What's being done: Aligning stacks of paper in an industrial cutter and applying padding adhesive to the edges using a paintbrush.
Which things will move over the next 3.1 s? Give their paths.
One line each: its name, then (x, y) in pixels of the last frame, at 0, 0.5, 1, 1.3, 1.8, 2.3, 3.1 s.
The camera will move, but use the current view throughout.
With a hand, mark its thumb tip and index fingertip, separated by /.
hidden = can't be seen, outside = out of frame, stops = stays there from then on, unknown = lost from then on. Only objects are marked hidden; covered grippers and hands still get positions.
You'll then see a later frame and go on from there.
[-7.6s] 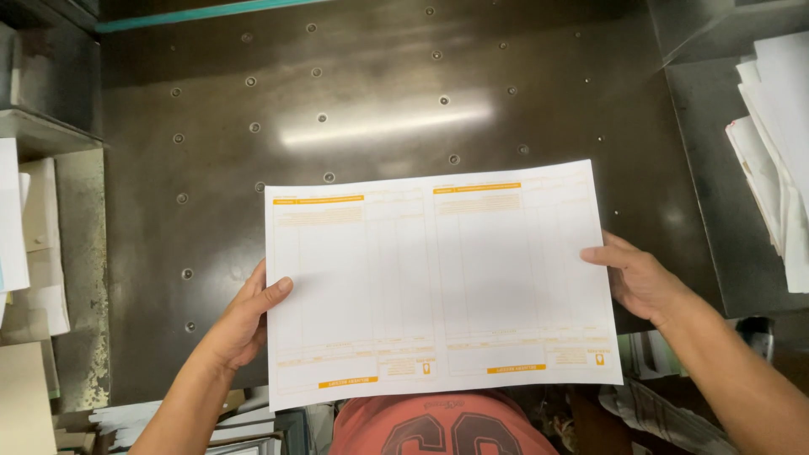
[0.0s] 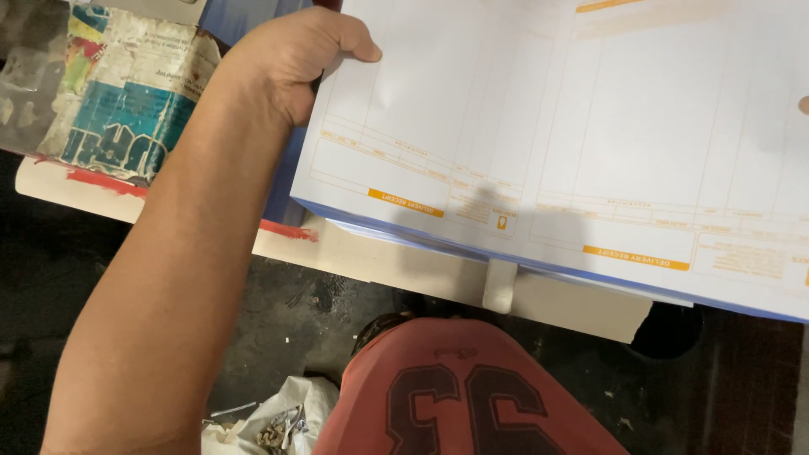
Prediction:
stack of white and orange receipt forms: (575, 107) (571, 122) (559, 131) (552, 121) (544, 117) (539, 110) (538, 101)
left hand: (376, 45)/(383, 46) (380, 64)/(382, 64) (374, 84)/(375, 74) (375, 92)/(369, 79) (371, 89)/(363, 66) (372, 77)/(368, 55) (371, 67)/(373, 57)

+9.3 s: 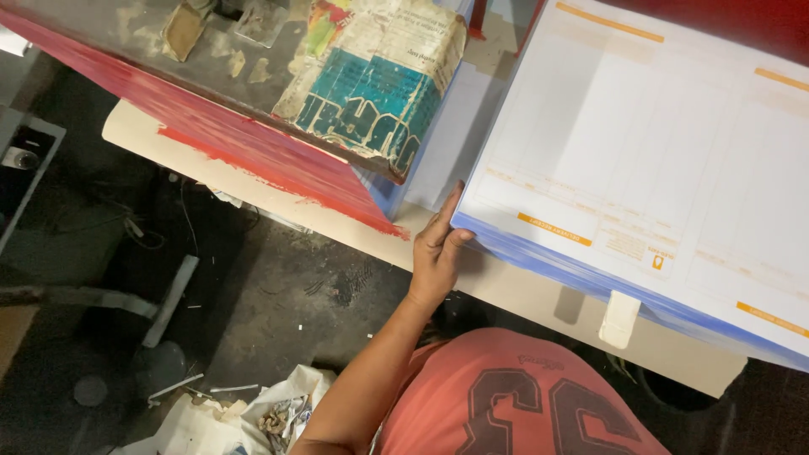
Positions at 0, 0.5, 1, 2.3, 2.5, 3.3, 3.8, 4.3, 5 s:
stack of white and orange receipt forms: (683, 171) (676, 171) (681, 182) (653, 149) (662, 152) (663, 150) (656, 152) (644, 130) (670, 144)
left hand: (470, 229)/(458, 190) (468, 229)/(457, 191) (440, 235)/(447, 229) (712, 325)/(690, 321) (718, 323)/(694, 319) (712, 322)/(689, 317) (715, 321)/(691, 318) (619, 349)/(604, 328) (451, 206)/(443, 184)

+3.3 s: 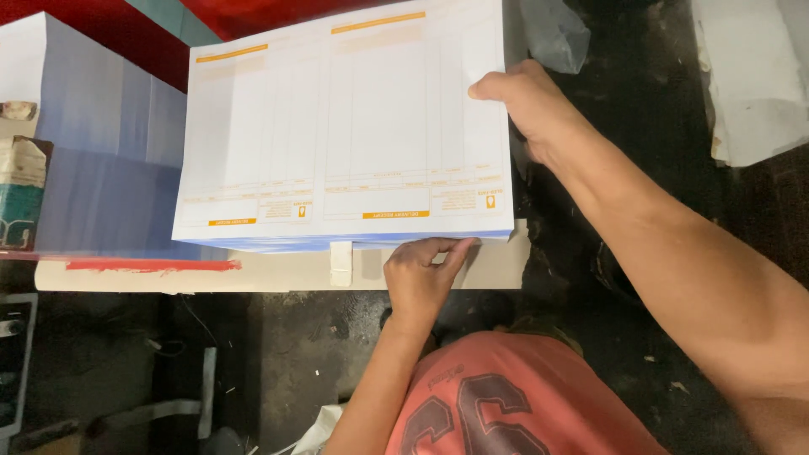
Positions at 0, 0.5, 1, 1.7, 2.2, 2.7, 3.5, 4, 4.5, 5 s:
stack of white and orange receipt forms: (341, 126) (340, 130) (361, 109) (386, 111) (364, 133) (374, 140) (354, 144) (378, 133) (387, 144) (378, 130)
left hand: (470, 241)/(456, 244) (470, 239)/(456, 244) (393, 298)/(374, 286) (260, 235)/(253, 219) (289, 267)/(254, 212) (292, 262)/(263, 216) (171, 236)/(158, 215) (224, 222)/(234, 203) (223, 208)/(238, 191) (169, 212)/(219, 197)
right hand: (475, 90)/(472, 97) (476, 88)/(471, 92) (489, 80)/(491, 77) (538, 62)/(536, 68) (507, 87)/(515, 76) (527, 72)/(519, 81) (580, 204)/(552, 176) (546, 209)/(573, 175) (572, 202)/(573, 175) (530, 243)/(557, 194)

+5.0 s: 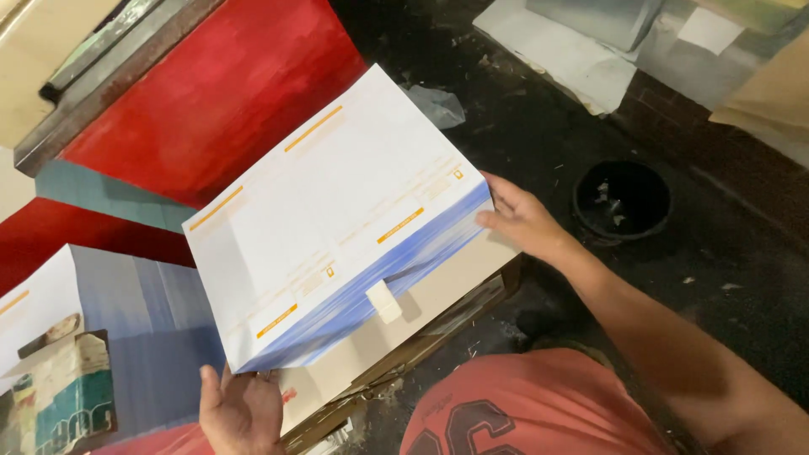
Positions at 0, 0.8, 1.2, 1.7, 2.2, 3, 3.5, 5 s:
long cream flat stick: (383, 301) (383, 301) (383, 301) (383, 301) (379, 303) (521, 294) (345, 258) (336, 280)
left hand: (205, 371)/(239, 342) (278, 371)/(262, 363) (297, 398)/(280, 396) (338, 327)/(334, 330) (346, 306)/(345, 317) (339, 313)/(342, 323) (358, 328)/(296, 277) (437, 424)/(432, 419)
right hand: (479, 212)/(475, 175) (478, 218)/(469, 196) (478, 227)/(472, 196) (490, 217)/(488, 188) (407, 276)/(402, 290) (592, 352)/(578, 349) (409, 299)/(398, 298) (489, 233)/(476, 197)

